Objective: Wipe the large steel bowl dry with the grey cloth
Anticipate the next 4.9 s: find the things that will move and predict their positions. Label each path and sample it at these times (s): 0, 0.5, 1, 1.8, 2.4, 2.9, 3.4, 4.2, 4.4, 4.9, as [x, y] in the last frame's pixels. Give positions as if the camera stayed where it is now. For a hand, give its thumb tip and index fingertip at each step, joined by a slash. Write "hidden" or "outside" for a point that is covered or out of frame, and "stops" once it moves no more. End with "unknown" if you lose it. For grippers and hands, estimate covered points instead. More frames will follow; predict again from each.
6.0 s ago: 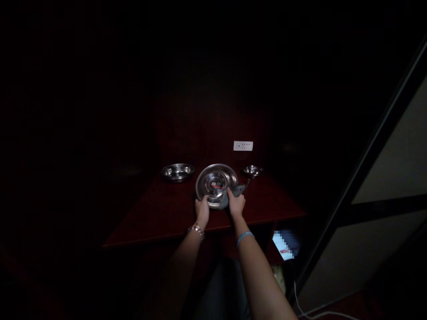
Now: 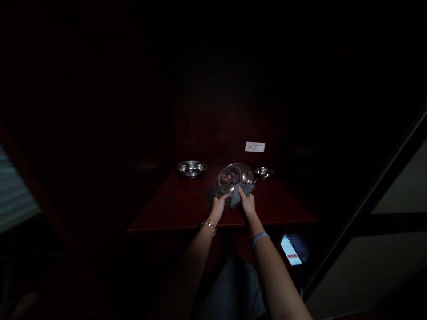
left hand: [229, 194]/[228, 190] [233, 194]/[231, 189] [217, 187]/[220, 186] [229, 192]/[225, 187] stops

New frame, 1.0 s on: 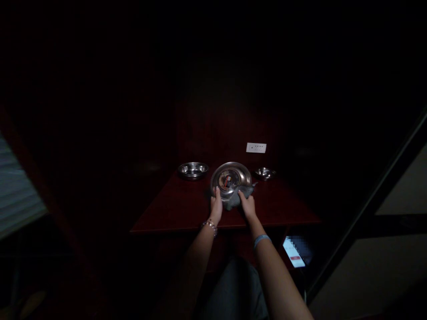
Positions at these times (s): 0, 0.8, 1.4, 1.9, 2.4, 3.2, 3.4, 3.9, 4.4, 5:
left hand: [218, 188]/[221, 187] [231, 193]/[227, 188] stops

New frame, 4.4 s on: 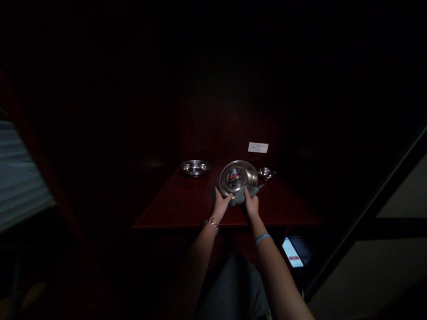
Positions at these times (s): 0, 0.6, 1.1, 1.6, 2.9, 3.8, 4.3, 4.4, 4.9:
left hand: [233, 194]/[222, 184] [221, 186]/[222, 183] [227, 191]/[222, 184] [233, 192]/[228, 185] [230, 187]/[228, 183] [224, 186]/[213, 179] [233, 192]/[227, 184] [228, 189]/[225, 183] [234, 192]/[222, 182]

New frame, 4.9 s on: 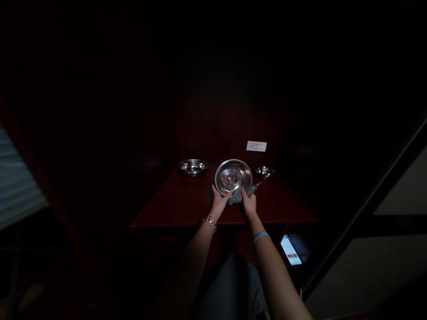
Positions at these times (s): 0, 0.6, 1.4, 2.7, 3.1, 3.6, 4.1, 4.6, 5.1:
left hand: [232, 191]/[220, 181] [220, 186]/[217, 181] [227, 190]/[222, 183] stops

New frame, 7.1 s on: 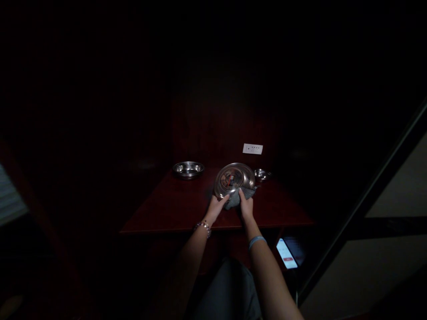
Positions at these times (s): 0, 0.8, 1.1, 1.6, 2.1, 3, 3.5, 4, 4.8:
left hand: [230, 195]/[226, 188] [230, 195]/[229, 193] [230, 196]/[229, 193] [229, 196]/[228, 192] [228, 195]/[227, 192] [224, 193]/[225, 190] [216, 188]/[220, 188] [213, 186]/[213, 187] [225, 189]/[224, 184]

